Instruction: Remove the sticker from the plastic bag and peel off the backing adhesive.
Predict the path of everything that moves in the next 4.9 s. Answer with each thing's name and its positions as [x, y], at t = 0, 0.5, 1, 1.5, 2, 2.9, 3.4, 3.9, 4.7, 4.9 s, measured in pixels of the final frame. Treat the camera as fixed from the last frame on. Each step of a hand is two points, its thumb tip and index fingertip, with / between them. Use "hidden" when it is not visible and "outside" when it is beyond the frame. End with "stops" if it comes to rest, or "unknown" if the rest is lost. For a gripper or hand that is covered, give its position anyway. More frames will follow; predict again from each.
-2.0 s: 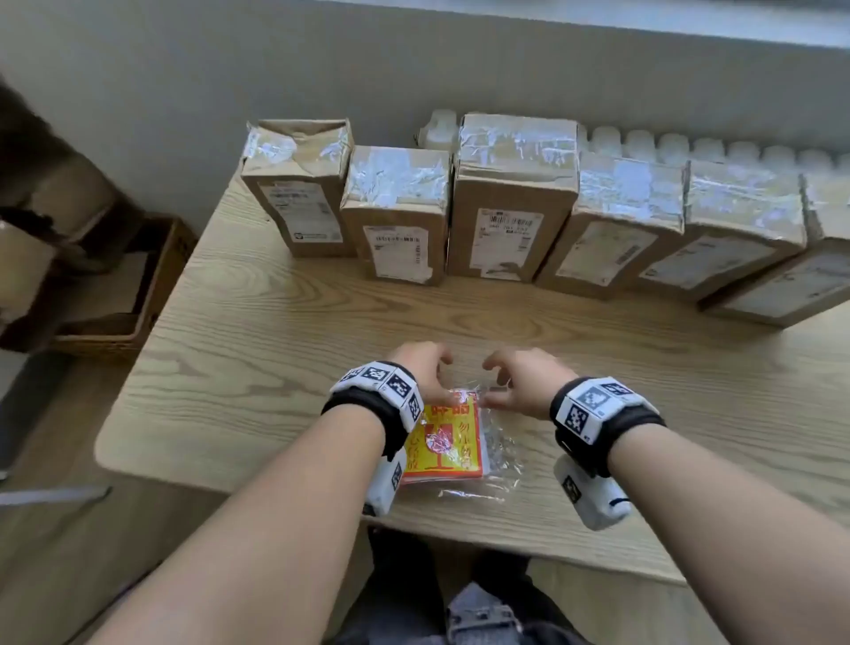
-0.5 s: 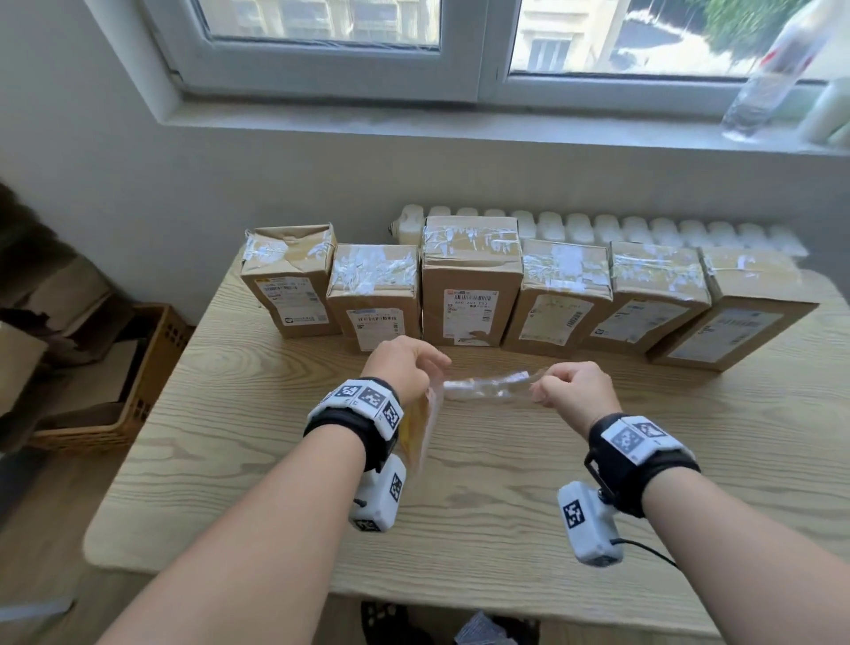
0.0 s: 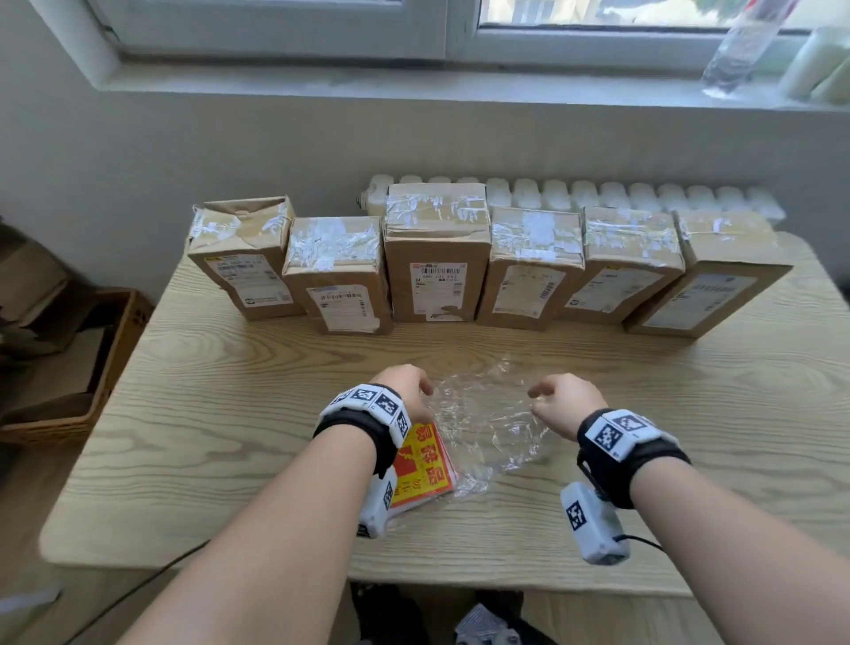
clear plastic bag of stickers: [445, 450] [421, 456] [404, 457] [398, 460] [394, 471] [363, 454] stops
yellow and red fragile sticker: hidden hidden hidden [401, 450] [423, 443] [500, 347] [516, 333] [468, 354] [352, 340] [344, 341]
white backing paper: hidden hidden hidden hidden hidden hidden hidden hidden [304, 350] [270, 375]
left hand: [432, 415]/[431, 391] [382, 431]/[386, 410] [393, 407]/[394, 415] [376, 432]/[382, 415] [371, 423]/[385, 419] [478, 326]/[474, 320] [462, 339]/[469, 337] [446, 337]/[451, 332] [262, 338]/[271, 335] [241, 350]/[246, 356]
right hand: [540, 403]/[529, 398] [507, 413]/[483, 411] [405, 436]/[425, 440] [419, 423]/[423, 421] [438, 434]/[437, 426] [509, 327]/[508, 319] [529, 315]/[536, 291] [450, 334]/[456, 324] [356, 317]/[360, 322] [344, 319]/[346, 326]

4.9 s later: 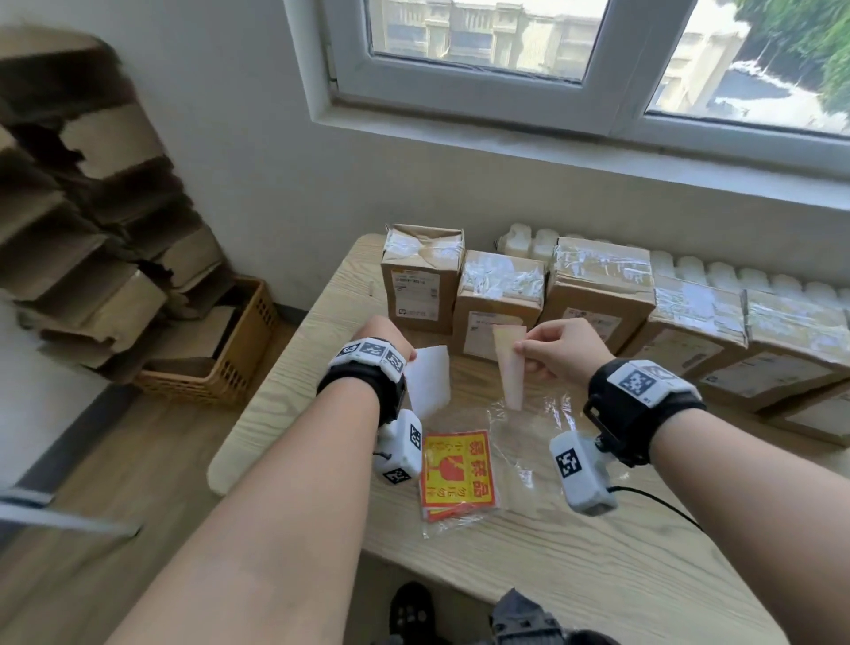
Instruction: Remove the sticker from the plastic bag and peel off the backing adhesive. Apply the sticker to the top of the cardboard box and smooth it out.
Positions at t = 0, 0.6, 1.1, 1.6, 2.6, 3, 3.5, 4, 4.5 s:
yellow and red fragile sticker: [510, 364] [524, 366] [542, 359] [622, 295] [761, 281] [751, 300] [782, 328] [728, 342] [732, 358]
white backing paper: [428, 379] [442, 394] hidden hidden [411, 399] stops
tall cardboard box: [823, 406] [823, 406] [823, 406] [823, 406] [844, 383] [828, 388] [848, 446] [699, 478] [708, 492]
left hand: [412, 352]/[412, 358] [462, 343]/[456, 349] [518, 340]/[504, 348] [595, 280]/[582, 294] [738, 290]/[738, 289] [731, 310]/[730, 307] [756, 336]/[755, 333] [698, 359]/[699, 355] [700, 378]/[696, 369]
right hand: [513, 345]/[516, 352] [519, 350]/[525, 353] [529, 361]/[540, 361] [657, 320]/[667, 327] outside outside outside [762, 514]/[738, 400] [773, 481]/[768, 419]

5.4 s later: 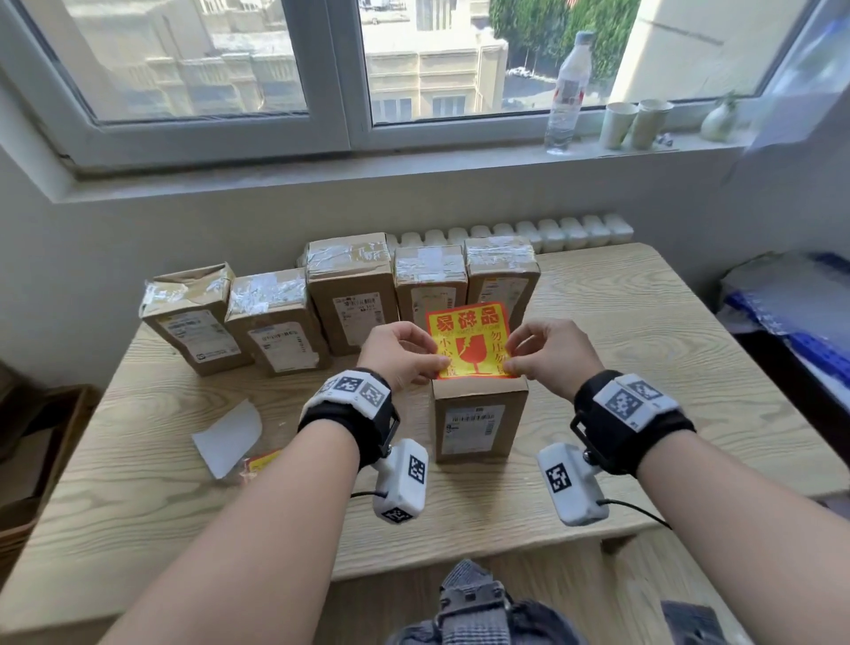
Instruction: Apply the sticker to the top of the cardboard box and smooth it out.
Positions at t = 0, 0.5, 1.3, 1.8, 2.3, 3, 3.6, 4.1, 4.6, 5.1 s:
yellow and red fragile sticker: [470, 342] [474, 358] [476, 363] [476, 365] [475, 372] [474, 372] [527, 348] [611, 257] [581, 251] [580, 244]
tall cardboard box: [475, 410] [475, 410] [475, 410] [475, 410] [475, 410] [475, 410] [524, 385] [601, 294] [569, 291] [567, 286]
left hand: [448, 362]/[434, 352] [465, 386]/[444, 369] [466, 394]/[445, 373] [460, 389]/[421, 371] [458, 356]/[441, 341] [422, 331]/[423, 349] [503, 337]/[486, 344] [578, 258]/[579, 255] [550, 256]/[554, 251] [532, 239]/[534, 238]
right hand: [499, 372]/[506, 355] [499, 389]/[511, 369] [500, 392]/[508, 372] [494, 379]/[518, 364] [486, 346]/[496, 334] [511, 320]/[499, 355] [538, 326]/[545, 341] [630, 242]/[628, 255] [608, 250]/[593, 255] [605, 233]/[615, 222]

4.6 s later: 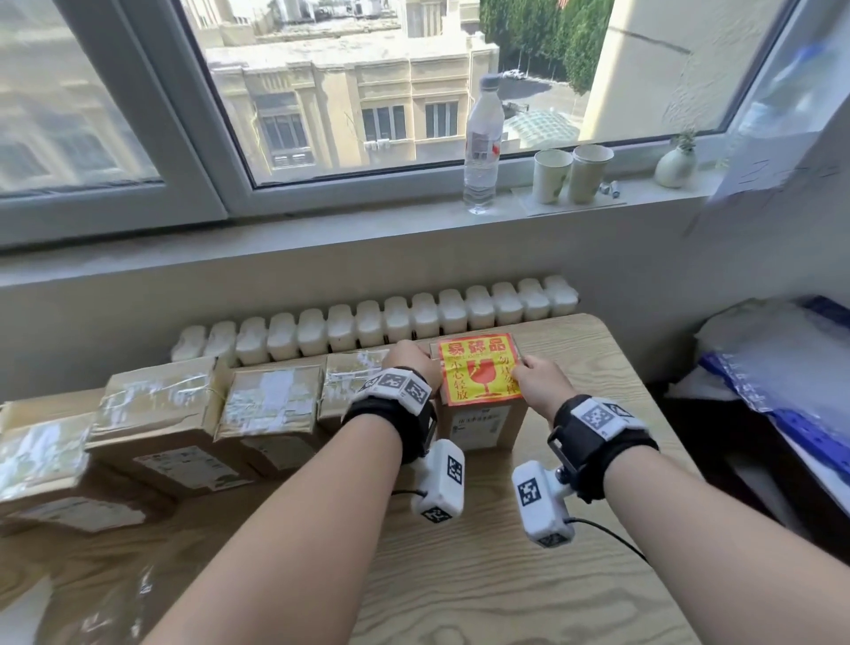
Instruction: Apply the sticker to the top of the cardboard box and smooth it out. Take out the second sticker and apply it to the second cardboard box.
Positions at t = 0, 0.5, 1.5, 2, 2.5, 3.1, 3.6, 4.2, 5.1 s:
clear plastic bag of stickers: [120, 612] [120, 612] [120, 612] [120, 612] [120, 612] [120, 612] [120, 612] [120, 612] outside
tall cardboard box: [479, 403] [478, 396] [498, 381] stops
cardboard box with taped top: [349, 386] [349, 386] [377, 414] [377, 415] [389, 462] [344, 562] [335, 562] [369, 547] [369, 547]
left hand: [439, 374]/[440, 372] [406, 362]/[409, 359] [376, 396]/[378, 378] [328, 387]/[335, 379] [326, 440]/[321, 440] [256, 564]/[253, 543] [257, 559]/[261, 519] [10, 625]/[47, 585] outside
right hand: [513, 368]/[497, 371] [501, 353]/[521, 329] [384, 406]/[383, 366] [386, 427]/[400, 387] [405, 426]/[433, 410] [348, 535]/[366, 548] [326, 533]/[347, 488] [134, 611]/[142, 600] outside

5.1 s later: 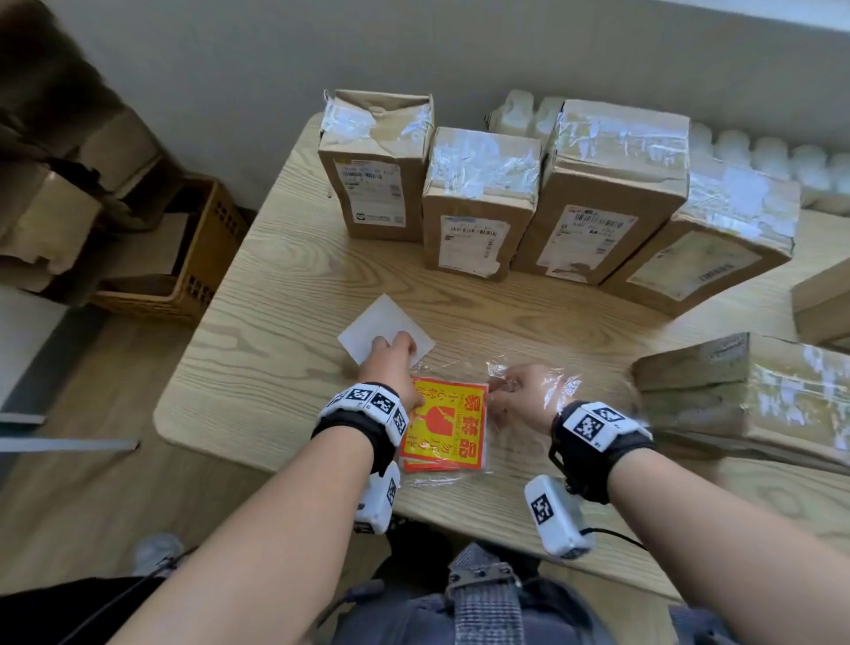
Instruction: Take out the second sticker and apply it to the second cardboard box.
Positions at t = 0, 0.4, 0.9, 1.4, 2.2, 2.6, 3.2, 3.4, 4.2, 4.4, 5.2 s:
clear plastic bag of stickers: [454, 423] [451, 420] [467, 396] [482, 384] [412, 352] [426, 373] stops
yellow and red fragile sticker: [445, 422] [445, 419] [466, 390] [480, 379] [503, 362] [549, 348] [580, 367] [577, 366] [570, 365] [577, 365] [566, 349]
left hand: [422, 400]/[411, 352] [422, 387]/[412, 356] [436, 351]/[423, 343] [454, 348]/[452, 348] [378, 317]/[371, 322] [408, 290]/[421, 271] [587, 291]/[574, 290] [576, 290]/[571, 297] [563, 302]/[562, 307] [572, 301]/[572, 307] [564, 314]/[563, 300]
right hand: [490, 402]/[493, 408] [466, 401]/[482, 398] [492, 382]/[501, 380] [502, 377]/[514, 372] [531, 369]/[531, 359] [565, 322]/[562, 325] [577, 309]/[585, 313] [576, 312]/[583, 316] [571, 320]/[586, 310] [578, 310]/[591, 290] [571, 307]/[584, 305]

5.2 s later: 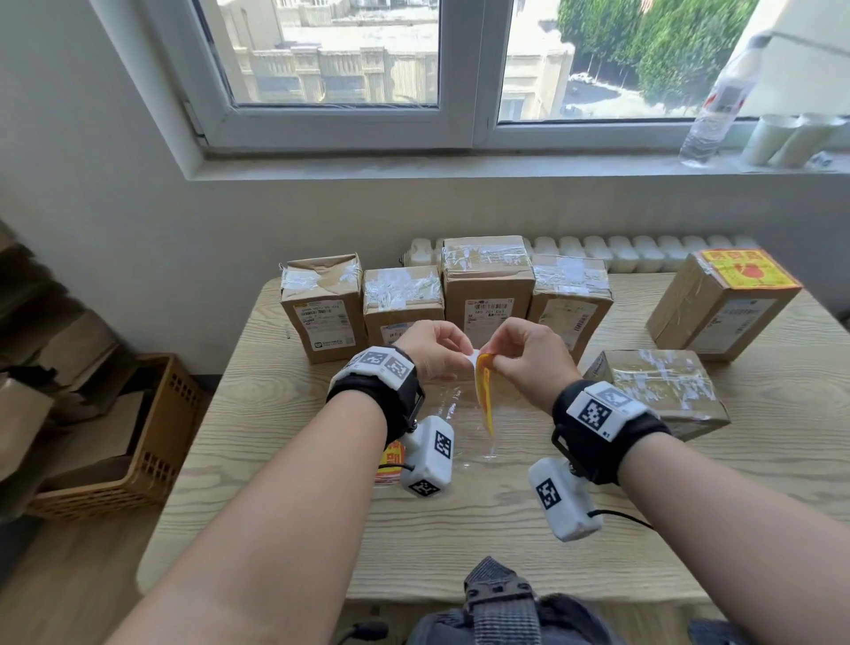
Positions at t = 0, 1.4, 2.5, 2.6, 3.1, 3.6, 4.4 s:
yellow and red fragile sticker: [485, 388] [464, 401] [567, 317] [590, 313] [678, 358] [663, 376] [663, 383]
white backing paper: [473, 362] [357, 406] [332, 414] stops
left hand: [478, 366]/[472, 355] [326, 392]/[317, 382] [534, 324]/[534, 309] [556, 323]/[554, 306] [648, 368]/[642, 346] [641, 388]/[629, 366] [656, 398]/[619, 361]
right hand: [481, 361]/[488, 356] [471, 370]/[466, 330] [606, 302]/[628, 293] [625, 318]/[648, 317] [700, 373]/[702, 354] [694, 389]/[683, 363] [681, 402]/[686, 363]

